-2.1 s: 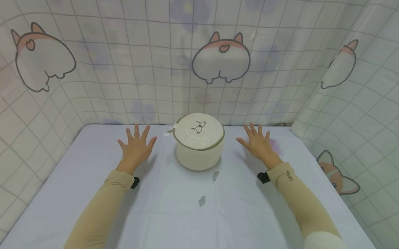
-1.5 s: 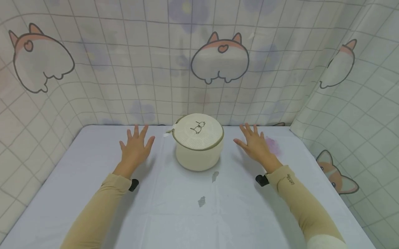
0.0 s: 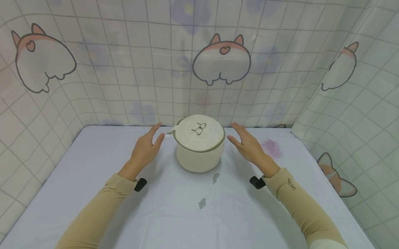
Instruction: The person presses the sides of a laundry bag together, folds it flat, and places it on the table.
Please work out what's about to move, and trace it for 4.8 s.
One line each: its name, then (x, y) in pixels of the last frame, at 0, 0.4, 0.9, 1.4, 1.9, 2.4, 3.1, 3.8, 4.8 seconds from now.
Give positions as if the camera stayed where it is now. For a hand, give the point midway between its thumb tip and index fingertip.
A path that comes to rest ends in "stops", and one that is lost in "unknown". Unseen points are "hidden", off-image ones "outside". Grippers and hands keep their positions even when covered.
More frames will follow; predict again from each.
left hand: (163, 128) (167, 127) (169, 126) (172, 126) (171, 128) (174, 129) (177, 132) stops
right hand: (228, 130) (227, 126) (226, 126) (223, 126) (222, 128) (222, 128) (221, 129) (221, 131) (220, 133)

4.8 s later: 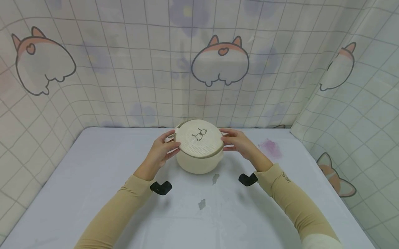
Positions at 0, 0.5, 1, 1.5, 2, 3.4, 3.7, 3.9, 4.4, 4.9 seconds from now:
left hand: (178, 136) (178, 138) (177, 139) (177, 140) (177, 141) (177, 145) (176, 147) stops
right hand: (219, 134) (219, 135) (218, 137) (217, 138) (217, 139) (216, 141) (215, 142) stops

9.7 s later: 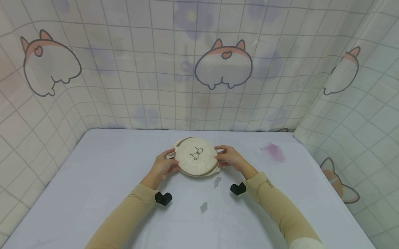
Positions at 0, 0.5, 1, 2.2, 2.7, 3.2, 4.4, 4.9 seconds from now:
left hand: (177, 155) (177, 153) (177, 153) (177, 154) (177, 153) (181, 149) (193, 155) unknown
right hand: (213, 151) (213, 152) (213, 152) (213, 152) (213, 151) (212, 149) (201, 154) unknown

